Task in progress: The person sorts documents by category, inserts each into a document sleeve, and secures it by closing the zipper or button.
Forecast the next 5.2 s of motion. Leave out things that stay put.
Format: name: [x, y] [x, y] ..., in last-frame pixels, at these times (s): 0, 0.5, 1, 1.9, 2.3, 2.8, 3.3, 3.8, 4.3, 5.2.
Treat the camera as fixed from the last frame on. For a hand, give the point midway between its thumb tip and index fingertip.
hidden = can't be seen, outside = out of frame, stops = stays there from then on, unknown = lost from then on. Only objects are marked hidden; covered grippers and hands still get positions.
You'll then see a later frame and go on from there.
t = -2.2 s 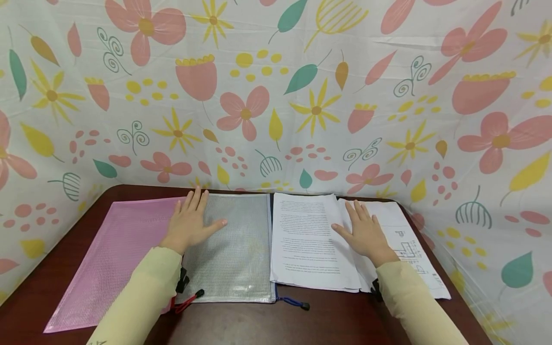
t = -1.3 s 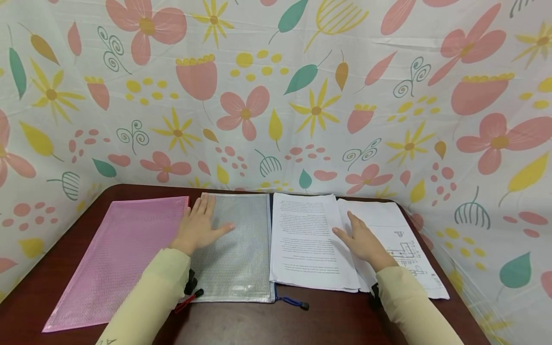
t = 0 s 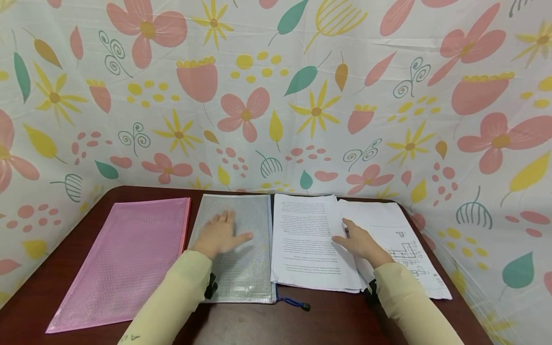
clear mesh sleeve with blue zipper: [235, 253] [235, 253] [235, 253] [235, 253] [237, 234] stops
printed text document stack: [311, 240] [310, 240] [309, 242] [321, 236] [321, 231] [323, 235] [313, 232] [309, 230] [307, 230] [303, 231]
left hand: [250, 222] [256, 239] [267, 242] [278, 256] [275, 254] [274, 247] [277, 251] [277, 252] [276, 252] [280, 248]
right hand: [348, 229] [352, 231] [347, 246] [368, 240] [371, 238] [371, 239] [360, 237] [354, 235] [353, 235] [346, 241]

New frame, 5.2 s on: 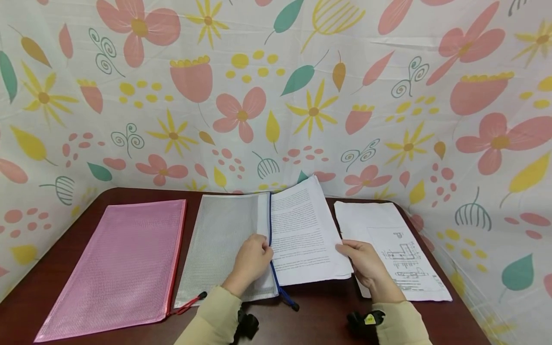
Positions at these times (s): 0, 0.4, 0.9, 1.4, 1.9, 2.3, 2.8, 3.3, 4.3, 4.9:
clear mesh sleeve with blue zipper: [229, 244] [235, 244] [236, 245] [236, 244] [236, 243] [235, 243] [236, 245] [237, 244] [241, 242] [242, 242]
printed text document stack: [301, 234] [302, 236] [297, 238] [297, 240] [300, 238] [297, 236] [294, 236] [293, 235] [281, 234] [275, 232]
right hand: [344, 243] [344, 245] [341, 246] [339, 233] [341, 231] [340, 227] [337, 229] [336, 229] [326, 231] [322, 231]

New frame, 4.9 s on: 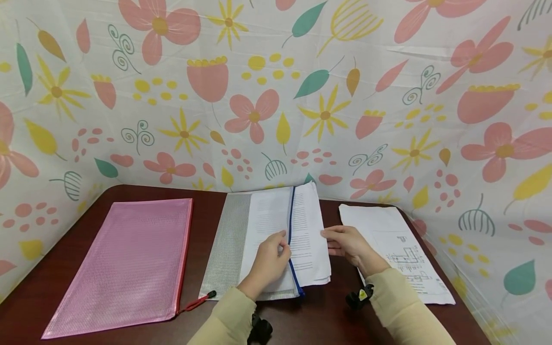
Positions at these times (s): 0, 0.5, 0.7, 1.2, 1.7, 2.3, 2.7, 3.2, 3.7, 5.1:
printed text document stack: [283, 233] [277, 230] [272, 233] [266, 235] [260, 238] [258, 239] [257, 243] stops
left hand: [296, 249] [297, 249] [299, 250] [299, 249] [300, 247] [300, 248] [303, 252] [308, 280] stops
right hand: [330, 232] [325, 234] [320, 235] [313, 236] [307, 236] [308, 240] [310, 291] [316, 308] [322, 306] [318, 295]

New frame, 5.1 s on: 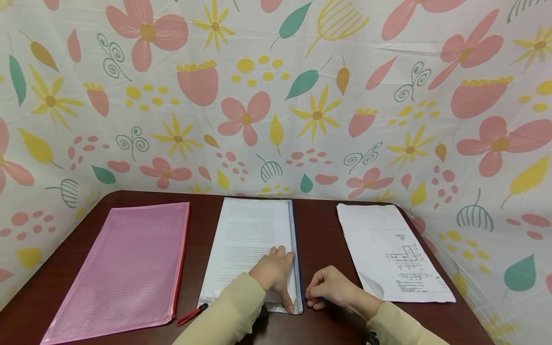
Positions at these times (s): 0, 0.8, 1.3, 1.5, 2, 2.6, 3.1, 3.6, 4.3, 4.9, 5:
right hand: [315, 296] [313, 284] [312, 275] [311, 272] [311, 265] [310, 257] [309, 251] [309, 246] [307, 238] [307, 230] [306, 228]

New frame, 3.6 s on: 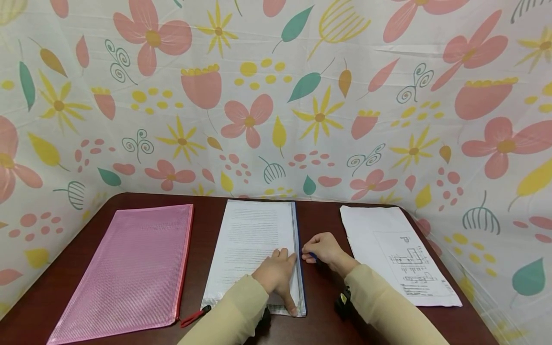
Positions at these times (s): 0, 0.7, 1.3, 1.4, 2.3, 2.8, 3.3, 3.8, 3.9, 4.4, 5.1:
clear mesh sleeve with blue zipper: [257, 251] [258, 252] [258, 252] [257, 252] [257, 253] [258, 252] [257, 251] [257, 252] [257, 254] [257, 253] [277, 255]
printed text document stack: [256, 249] [256, 249] [256, 249] [256, 249] [256, 249] [256, 249] [256, 249] [256, 249] [256, 249] [256, 250] [275, 252]
left hand: [305, 283] [304, 283] [304, 282] [304, 283] [304, 282] [304, 283] [304, 282] [303, 283] [304, 282] [303, 285] [329, 289]
right hand: [312, 248] [310, 240] [310, 231] [309, 230] [308, 217] [307, 208] [307, 198] [306, 198] [307, 203] [324, 212] [382, 238]

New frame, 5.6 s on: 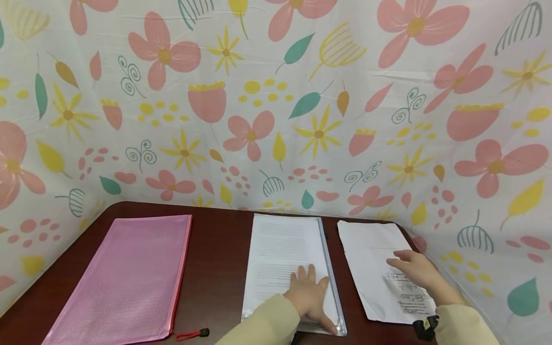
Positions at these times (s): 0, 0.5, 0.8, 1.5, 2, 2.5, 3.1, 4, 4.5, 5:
clear mesh sleeve with blue zipper: [291, 265] [309, 266] [312, 265] stops
printed text document stack: [289, 263] [304, 263] [308, 262] stops
pink mesh sleeve with red zipper: [129, 278] [129, 278] [129, 278] [129, 278] [129, 278] [129, 276] [130, 274] [170, 260] [187, 257] [206, 256]
technical drawing sheets: [385, 268] [385, 268] [385, 268] [385, 268] [392, 268] [396, 268] [393, 266] [382, 257] [361, 258] [342, 260]
left hand: [342, 304] [357, 303] [349, 286] [274, 259] [227, 255] [192, 269] [192, 272] [220, 265] [233, 264] [249, 261]
right hand: [401, 256] [410, 263] [415, 266] [418, 269] [421, 273] [421, 280] [434, 280] [419, 272] [399, 270] [380, 267]

